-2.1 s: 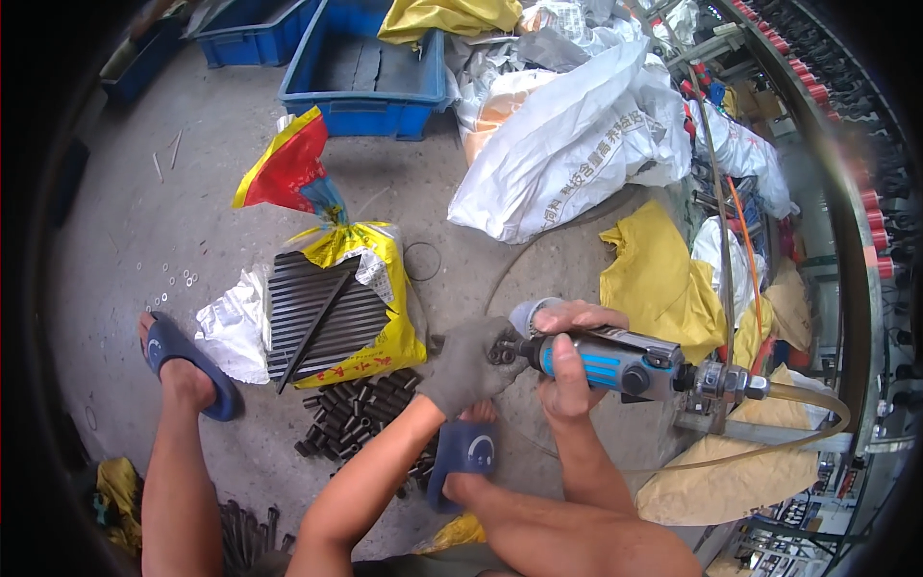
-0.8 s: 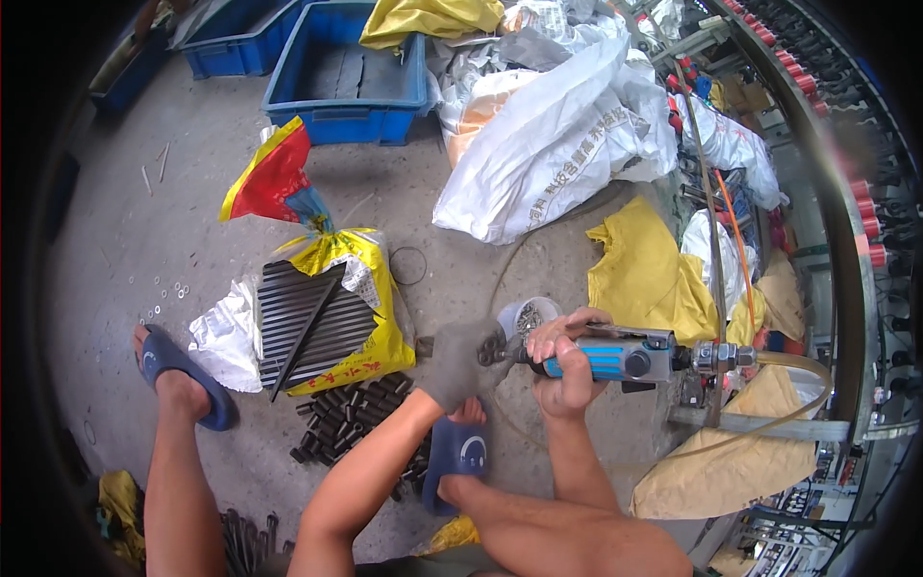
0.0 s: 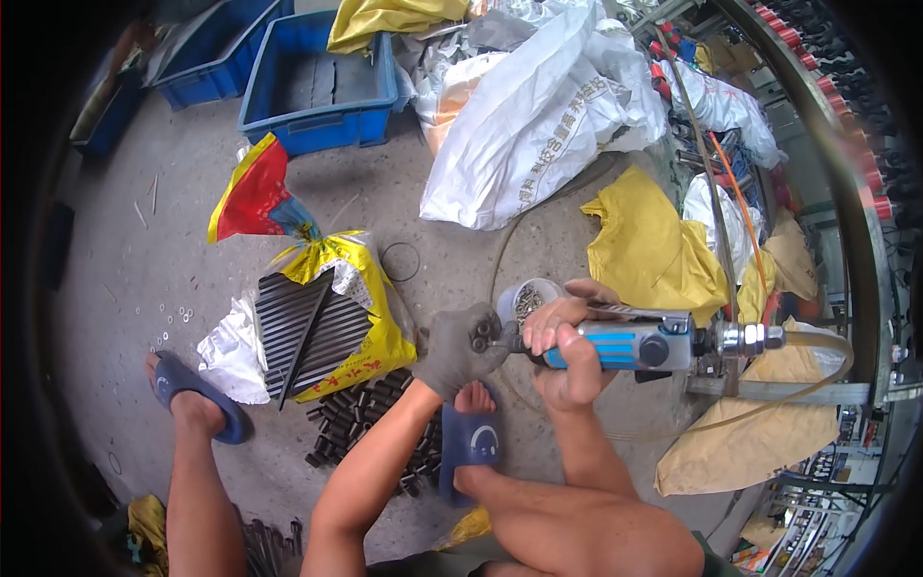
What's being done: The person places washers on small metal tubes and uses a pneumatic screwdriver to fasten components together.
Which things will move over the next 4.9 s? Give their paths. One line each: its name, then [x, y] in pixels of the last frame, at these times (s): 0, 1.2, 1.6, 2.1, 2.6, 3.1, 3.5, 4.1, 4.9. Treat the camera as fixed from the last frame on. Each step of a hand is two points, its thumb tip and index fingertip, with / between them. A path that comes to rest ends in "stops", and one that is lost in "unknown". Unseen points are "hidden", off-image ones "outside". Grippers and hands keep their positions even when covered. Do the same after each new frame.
blue and silver pneumatic screwdriver: [620, 346] [643, 342] [567, 379] [559, 376] [561, 377] [576, 387] stops
bunch of black metal rods: [483, 336] [409, 375] [139, 530] outside hidden hidden hidden hidden hidden
bunch of black metal rods: [307, 338] [307, 338] [307, 338] [307, 338] [307, 338] [307, 338] [307, 338] [311, 344] [294, 432]
left hand: [511, 339]/[494, 329] [458, 404]/[417, 393] [136, 505]/[144, 516] [197, 570]/outside [232, 534]/[221, 547] [166, 413]/[149, 384] [296, 396]/[271, 374] [287, 398]/[270, 391] [237, 477]/[228, 496]
right hand: [560, 328]/[570, 285] [669, 328]/[654, 313] [545, 381]/[537, 386] [487, 457]/[489, 450] [500, 459]/[496, 456] [549, 467]/[552, 463] [514, 439]/[513, 440] [479, 390]/[481, 389] [465, 393]/[466, 393]

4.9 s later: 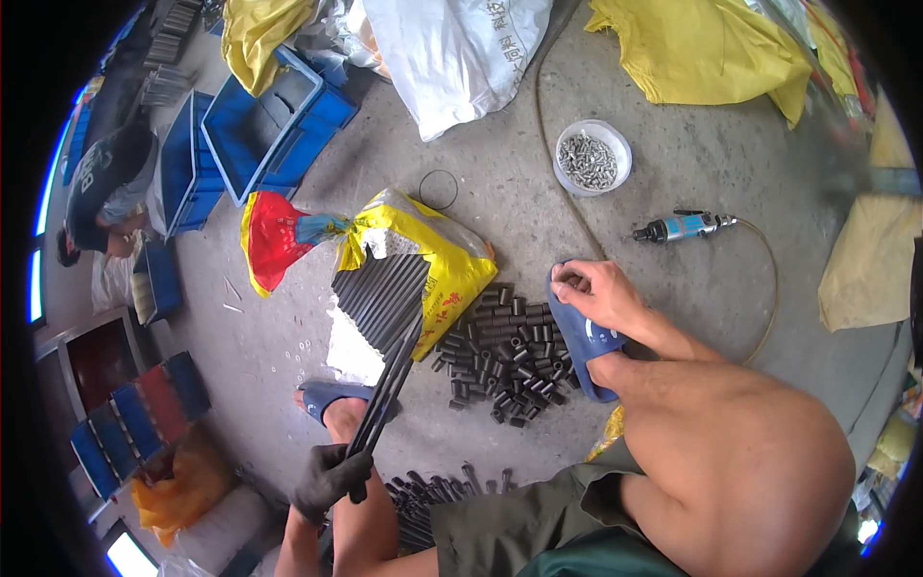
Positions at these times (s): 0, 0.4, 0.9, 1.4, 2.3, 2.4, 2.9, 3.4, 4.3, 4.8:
bunch of black metal rods: [381, 404] [451, 364] [489, 258] [491, 265] [491, 225] [487, 224] [524, 237] [534, 237] [531, 224] [525, 222]
handful of short black metal tubes: hidden hidden hidden hidden [543, 314] [545, 312] [561, 210] [546, 223] [546, 201] [532, 199]
left hand: [368, 457]/[368, 475] [440, 398]/[433, 422] [495, 264]/[477, 277] [534, 257]/[486, 208] [497, 223]/[497, 211] [501, 221]/[502, 209] [527, 237]/[527, 211] [538, 242]/[538, 213] [535, 232]/[536, 210] [527, 229]/[525, 205]
right hand: [555, 285]/[561, 283] [567, 241]/[571, 235] [516, 281]/[491, 237] [501, 274]/[486, 247] [545, 325]/[541, 314] [545, 321]/[534, 309] [558, 223]/[555, 205] [541, 209]/[542, 216] [528, 215]/[531, 202] [506, 205]/[516, 193]

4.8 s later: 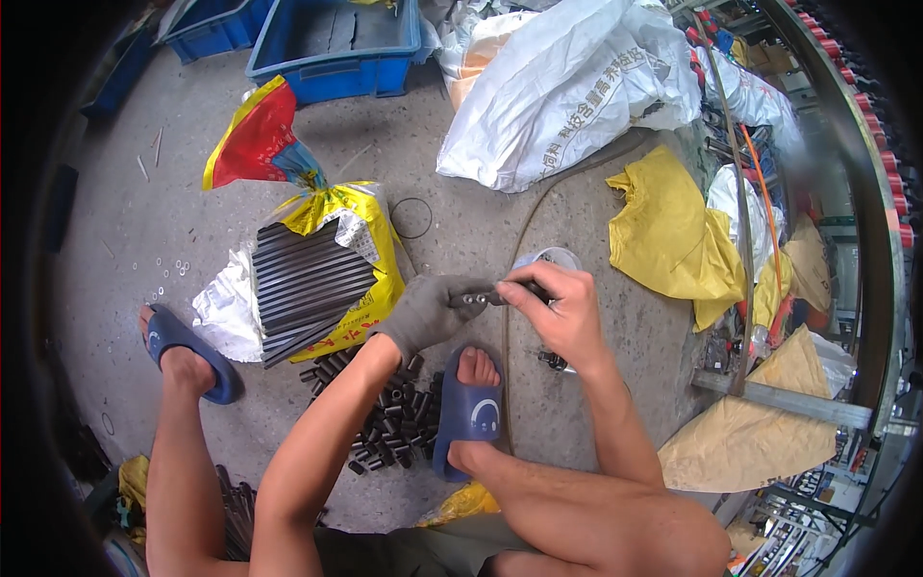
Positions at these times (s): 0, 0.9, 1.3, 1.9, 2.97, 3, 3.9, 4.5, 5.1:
bunch of black metal rods: [476, 299] [466, 301] [474, 285] [484, 263] [461, 305] [462, 304] [463, 321] [458, 308] [454, 313]
handful of short black metal tubes: [526, 293] hidden hidden [489, 258] hidden hidden [466, 317] [459, 307] [455, 310]
left hand: [481, 306]/[490, 286] [474, 314]/[486, 291] [464, 309]/[475, 291] [469, 294]/[477, 280] [472, 319]/[480, 300] [470, 319]/[479, 300] [496, 318]/[495, 298] [500, 301]/[480, 291] [504, 323]/[479, 292]
right hand: [506, 285]/[514, 279] [494, 311]/[486, 292] [482, 300]/[490, 284] [427, 367]/[420, 357] [482, 323]/[482, 303] [479, 325]/[479, 305] [532, 284]/[536, 266] [532, 288]/[536, 280] [533, 290]/[531, 279]

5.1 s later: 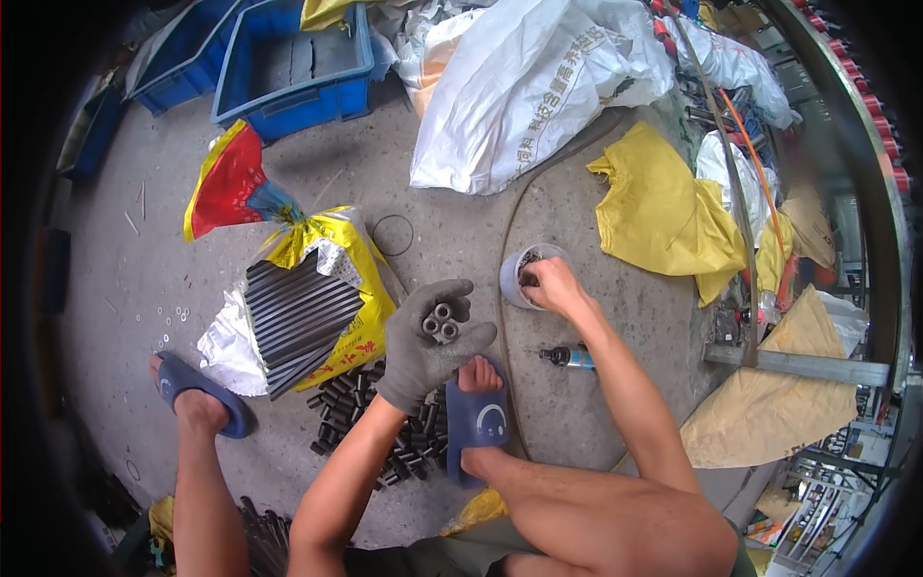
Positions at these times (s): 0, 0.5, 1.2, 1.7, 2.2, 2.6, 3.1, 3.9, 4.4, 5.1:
blue and silver pneumatic screwdriver: [575, 356] [575, 356] [575, 356] [575, 356] [575, 356] [575, 356] [575, 356] [575, 356] [575, 356] [599, 334]
left hand: [490, 329]/[462, 302] [477, 330]/[460, 325] [478, 328]/[460, 323] [477, 326]/[465, 318] [482, 333]/[474, 308] [486, 340]/[473, 309] [480, 328]/[462, 315] [482, 332]/[470, 302] [478, 317]/[459, 305] [475, 314]/[469, 309]
right hand: [526, 288]/[523, 278] [526, 287]/[523, 275] [527, 272]/[528, 267] [525, 281]/[521, 279] [477, 330]/[471, 316] [467, 348]/[471, 330] [511, 272]/[517, 263] [459, 346]/[452, 329] [576, 346]/[570, 354] [613, 320]/[596, 305]

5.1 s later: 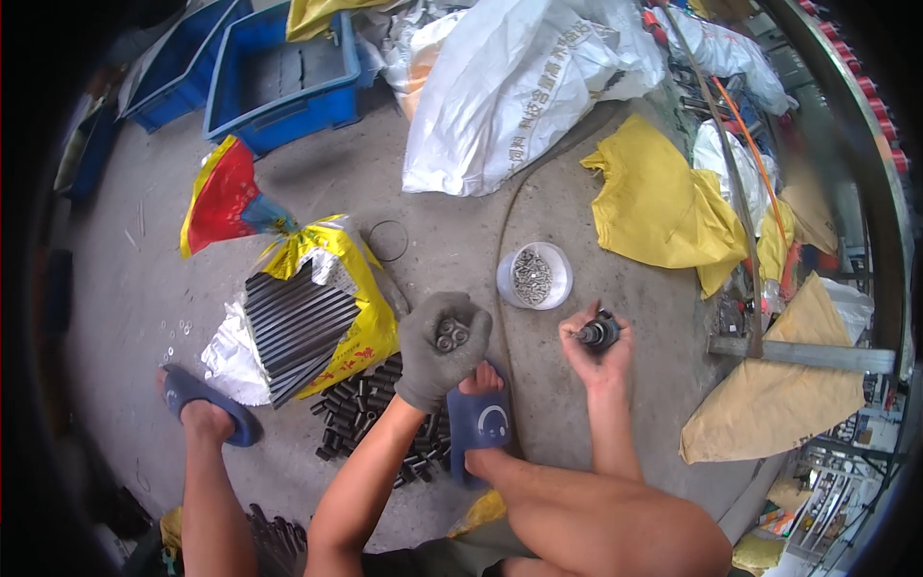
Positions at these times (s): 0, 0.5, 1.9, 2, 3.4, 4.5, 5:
blue and silver pneumatic screwdriver: [598, 333] [114, 476] [542, 382] [573, 366] [675, 342] [672, 328] [582, 345]
bunch of black metal rods: [450, 336] [478, 332] [503, 316] [503, 316] [492, 315] [477, 342] [465, 315]
handful of short black metal tubes: [451, 336] [481, 331] [505, 316] [505, 316] [492, 315] [477, 342] [470, 309]
left hand: [476, 316]/[470, 311] [510, 335]/[501, 317] [533, 316]/[515, 306] [532, 317]/[514, 306] [521, 326]/[504, 312] [513, 339]/[491, 328] [469, 310]/[467, 307]
right hand: [616, 317]/[599, 303] [554, 295]/[563, 240] [531, 290]/[542, 261] [529, 290]/[541, 261] [556, 315]/[568, 267] [683, 311]/[681, 279] [591, 326]/[571, 324]

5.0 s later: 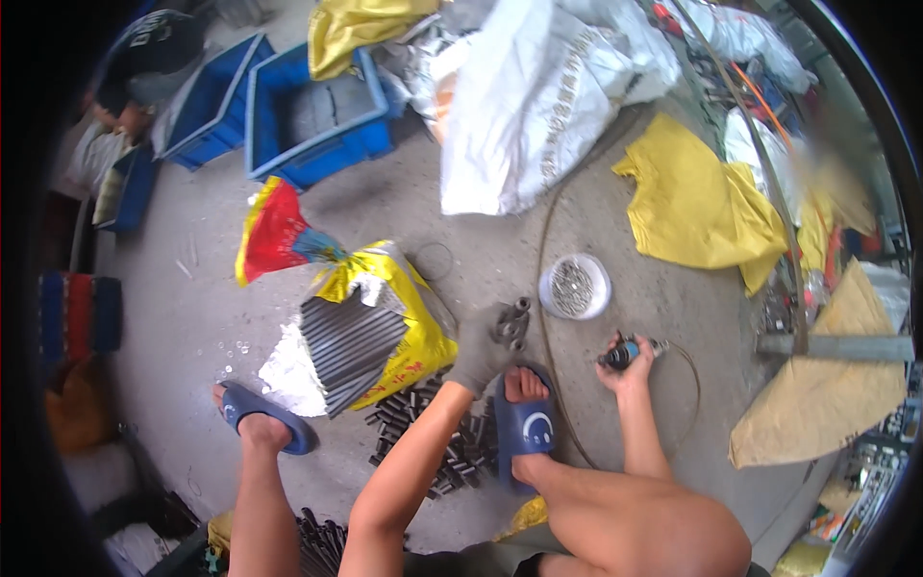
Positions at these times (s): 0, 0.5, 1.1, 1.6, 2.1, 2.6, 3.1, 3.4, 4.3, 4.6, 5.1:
bunch of black metal rods: [512, 327] [441, 314] [523, 346] [516, 334] [524, 328] [515, 318] [493, 315] [507, 314] [495, 297] [360, 280] [205, 542]
handful of short black metal tubes: [516, 322] [382, 246] hidden hidden hidden hidden hidden hidden hidden hidden [209, 506]
left hand: [515, 323]/[513, 320] [448, 261]/[480, 269] [508, 352]/[495, 346] [511, 334]/[518, 315] [509, 322]/[517, 312] [507, 341]/[522, 316] [509, 315]/[518, 308] [518, 319]/[524, 304] [516, 290]/[515, 284] [390, 288]/[394, 289] outside/[186, 558]
right hand: [637, 333]/[618, 332] [600, 346]/[619, 335] [522, 350]/[527, 341] [545, 339]/[564, 327] [546, 335]/[562, 317] [524, 339]/[541, 306] [535, 339]/[548, 332] [533, 332]/[545, 319] [557, 309]/[557, 289] [541, 342]/[537, 338] [547, 343]/[543, 338]

